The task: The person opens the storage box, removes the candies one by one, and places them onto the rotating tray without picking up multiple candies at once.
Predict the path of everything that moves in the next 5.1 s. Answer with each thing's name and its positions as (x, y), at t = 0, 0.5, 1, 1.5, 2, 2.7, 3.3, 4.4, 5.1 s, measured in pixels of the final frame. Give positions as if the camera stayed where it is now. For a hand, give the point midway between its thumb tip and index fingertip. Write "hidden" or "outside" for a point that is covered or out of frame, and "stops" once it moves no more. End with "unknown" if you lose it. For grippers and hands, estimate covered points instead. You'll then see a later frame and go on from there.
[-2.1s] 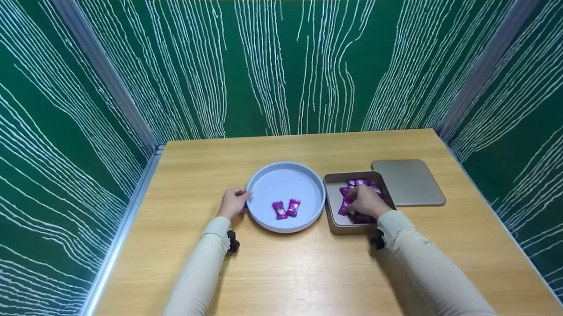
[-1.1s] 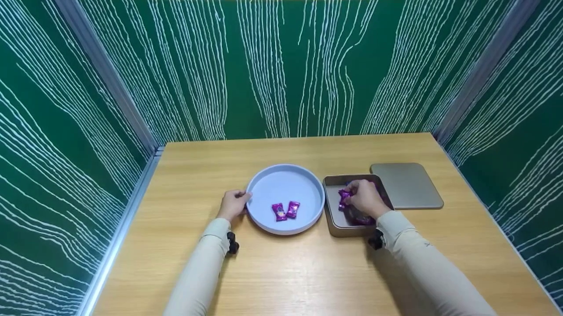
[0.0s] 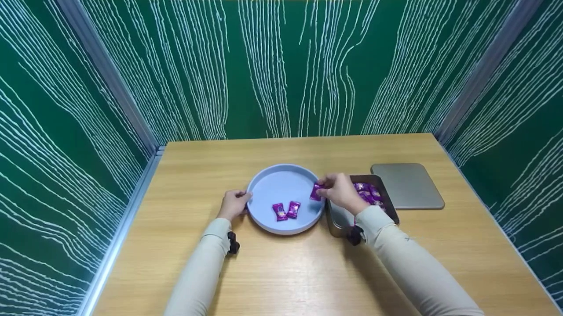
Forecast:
purple wrapped candy: (317, 192) (305, 201) (300, 211) stops
purple wrapped candy: hidden (357, 200) (357, 200) (357, 200) (357, 200) (357, 200) (357, 200) (355, 206) (345, 190)
right hand: (329, 188) (316, 198) (311, 206) (311, 207) (313, 200) (345, 184) (365, 193) (366, 202) (356, 184)

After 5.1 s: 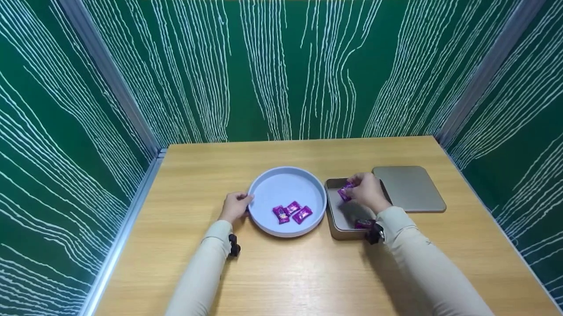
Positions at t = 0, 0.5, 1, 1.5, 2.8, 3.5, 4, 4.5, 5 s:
purple wrapped candy: (346, 192) (329, 189) (312, 196) (304, 205) (300, 209) stops
right hand: (358, 187) (341, 184) (323, 191) (316, 200) (340, 185) (360, 194) (360, 203) (360, 205) (356, 194)

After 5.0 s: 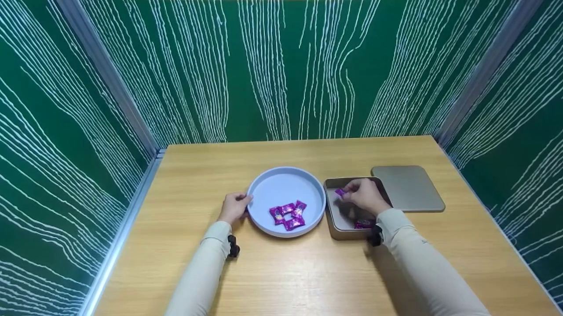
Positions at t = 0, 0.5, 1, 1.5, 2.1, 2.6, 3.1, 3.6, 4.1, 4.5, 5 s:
purple wrapped candy: (341, 193) (318, 185) (299, 191) (291, 197) stops
purple wrapped candy: (362, 224) (362, 224) (362, 224) (362, 224) (362, 224) (362, 224) (362, 224) (362, 224) (361, 223) (359, 219) (354, 207)
right hand: (355, 194) (332, 186) (313, 191) (306, 195) (303, 199) (319, 190) (344, 190) (363, 207) (369, 218) (368, 220) (365, 209)

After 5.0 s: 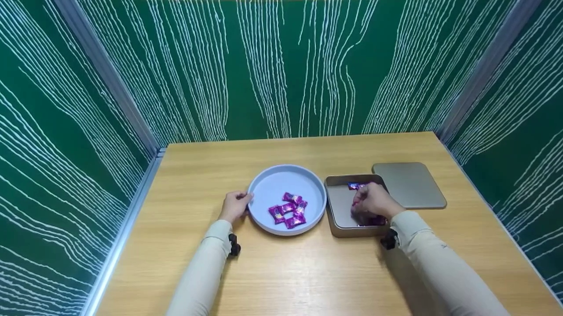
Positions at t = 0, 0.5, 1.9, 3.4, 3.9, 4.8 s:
purple wrapped candy: (355, 205) (330, 188) (295, 211) stops
purple wrapped candy: hidden hidden (376, 222) (376, 222) (368, 216) (356, 207)
right hand: (366, 206) (339, 193) (306, 210) (376, 216) (379, 221) (370, 208)

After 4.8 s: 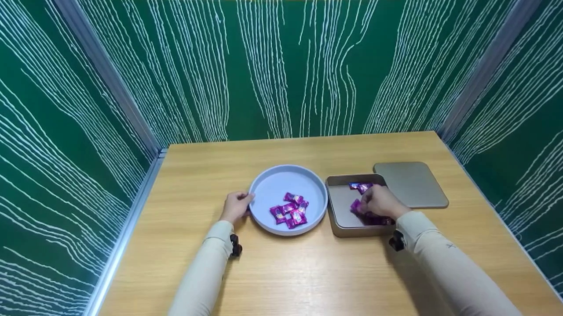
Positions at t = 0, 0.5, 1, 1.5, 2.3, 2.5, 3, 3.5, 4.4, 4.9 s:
purple wrapped candy: (357, 207) (341, 190) (315, 192) (299, 204) (299, 208) stops
right hand: (371, 208) (355, 190) (327, 193) (310, 203) (314, 198) (323, 193) (354, 195) (374, 207) (381, 216) (381, 216)

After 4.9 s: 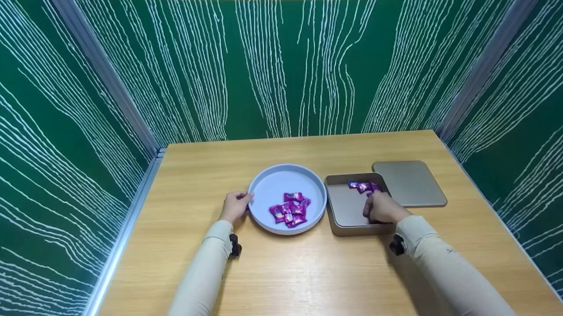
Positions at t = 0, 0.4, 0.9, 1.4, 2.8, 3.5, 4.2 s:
purple wrapped candy: hidden hidden (372, 218) (363, 216) (305, 190) (297, 196) (299, 202)
right hand: (380, 215) (385, 214) (382, 212) (372, 211) (320, 186) (310, 192) (312, 192)

